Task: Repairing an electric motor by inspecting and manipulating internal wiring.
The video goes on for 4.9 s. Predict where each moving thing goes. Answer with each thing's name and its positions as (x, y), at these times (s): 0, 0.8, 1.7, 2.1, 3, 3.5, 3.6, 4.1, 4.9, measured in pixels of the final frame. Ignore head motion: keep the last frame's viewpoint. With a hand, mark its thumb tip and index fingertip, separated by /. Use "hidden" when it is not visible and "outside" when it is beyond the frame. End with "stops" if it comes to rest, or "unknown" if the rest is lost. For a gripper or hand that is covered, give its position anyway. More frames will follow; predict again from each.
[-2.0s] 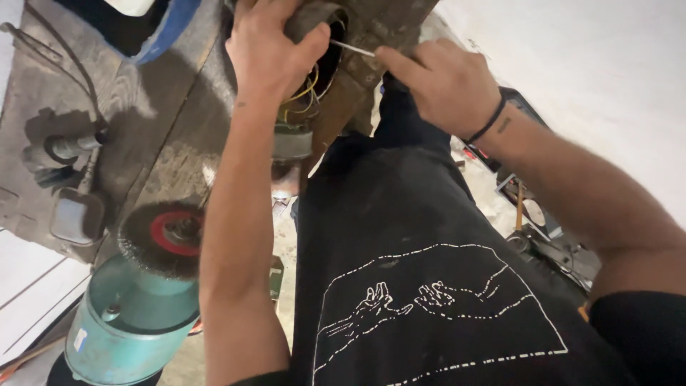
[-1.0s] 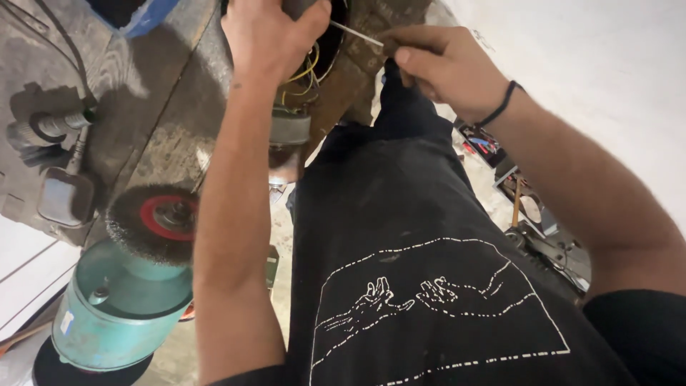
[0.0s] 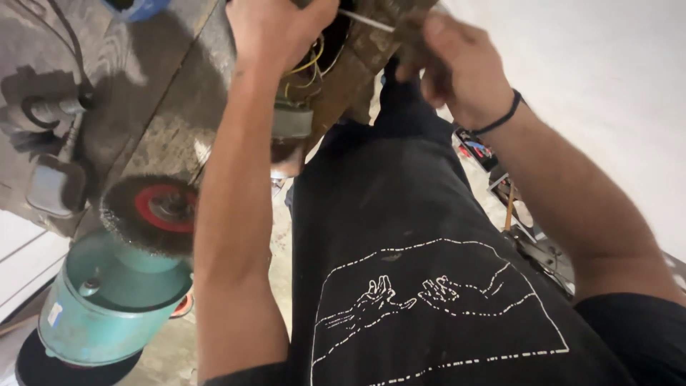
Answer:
screwdriver with black and orange handle: (400, 31) (398, 37) (393, 41) (395, 35) (353, 32) (360, 34) (362, 33) (364, 45) (417, 52)
round metal motor end cover: (292, 4) (288, 4) (283, 3) outside (275, 1) outside outside (268, 14) outside
left hand: outside (322, 1)/outside outside outside (262, 8)/outside outside (244, 12)/outside (275, 5)/(271, 9) (276, 13)/(272, 7)
right hand: (437, 27)/(417, 19) (407, 51)/(398, 26) (411, 61)/(403, 31) (428, 38)/(412, 23) (371, 74)/(356, 54) (373, 86)/(357, 75) (374, 87)/(361, 75) (383, 96)/(373, 84) (434, 82)/(432, 78)

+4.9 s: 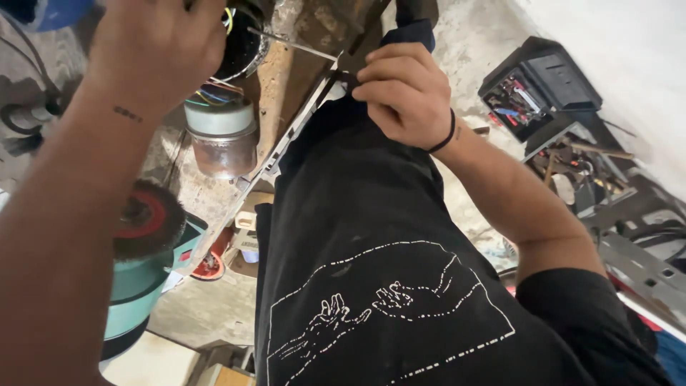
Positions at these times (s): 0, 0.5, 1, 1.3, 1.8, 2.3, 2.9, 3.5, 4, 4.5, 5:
screwdriver with black and orange handle: (341, 61) (386, 74) (372, 109) (362, 61) (315, 33) (312, 35) (308, 42) (303, 47) (324, 27) (281, 18) (297, 33)
round metal motor end cover: (198, 16) (202, 26) (205, 36) (209, 31) (198, 29) (196, 32) (196, 35) (203, 39) (188, 36) (213, 32) (205, 32)
right hand: (369, 90)/(359, 91) (425, 63)/(418, 51) (412, 112)/(388, 90) (383, 100)/(374, 67) (346, 61)/(338, 24) (345, 59)/(327, 29) (350, 46)/(333, 69) (324, 45)/(323, 69) (312, 19)/(332, 45) (297, 62)/(272, 34) (290, 48)/(277, 32)

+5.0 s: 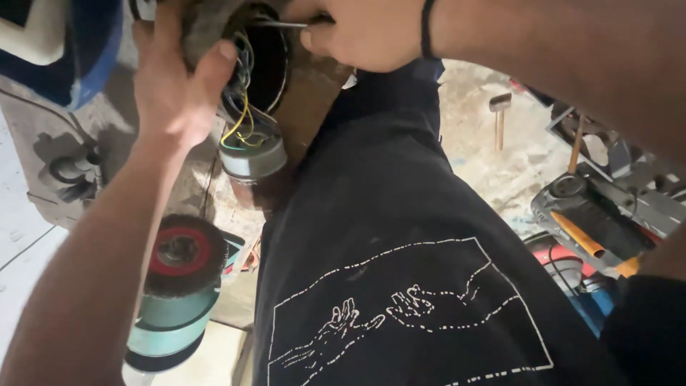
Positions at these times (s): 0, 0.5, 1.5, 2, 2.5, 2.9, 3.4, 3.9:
screwdriver with black and orange handle: (309, 25) (309, 28) (306, 36) (306, 34) (304, 32) (322, 30) (328, 32) (333, 31)
round metal motor end cover: (214, 30) (219, 22) (212, 33) (207, 43) (211, 41) (206, 34) (212, 43) (219, 40)
left hand: (230, 57)/outside (230, 47)/outside (225, 47)/outside (229, 41)/(201, 14) (229, 53)/(201, 14) (228, 44)/(196, 6) (233, 43)/(213, 26) (241, 38)/(212, 30)
right hand: (303, 41)/(288, 25) (318, 39)/(295, 12) (313, 37)/(323, 54) unknown

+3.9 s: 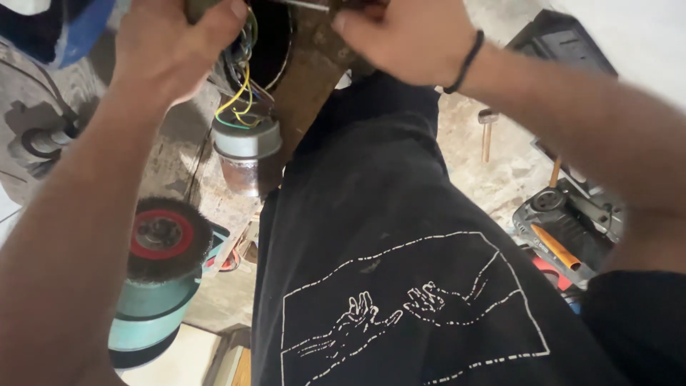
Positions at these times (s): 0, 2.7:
round metal motor end cover: (212, 11) outside
left hand: (238, 10)/(204, 1) outside

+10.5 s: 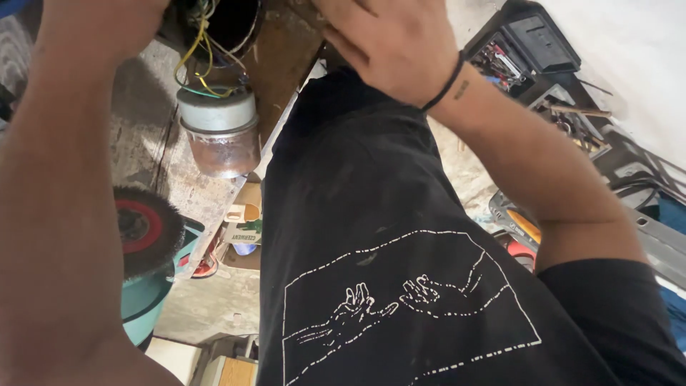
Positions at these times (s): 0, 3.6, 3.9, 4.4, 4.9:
screwdriver with black and orange handle: (313, 13) (317, 70) (311, 72) (318, 75) (320, 84)
right hand: (334, 30)/(329, 6) (266, 72)/(269, 50) (264, 78)/(275, 74) (282, 92)/(283, 92) (286, 104)/(290, 99)

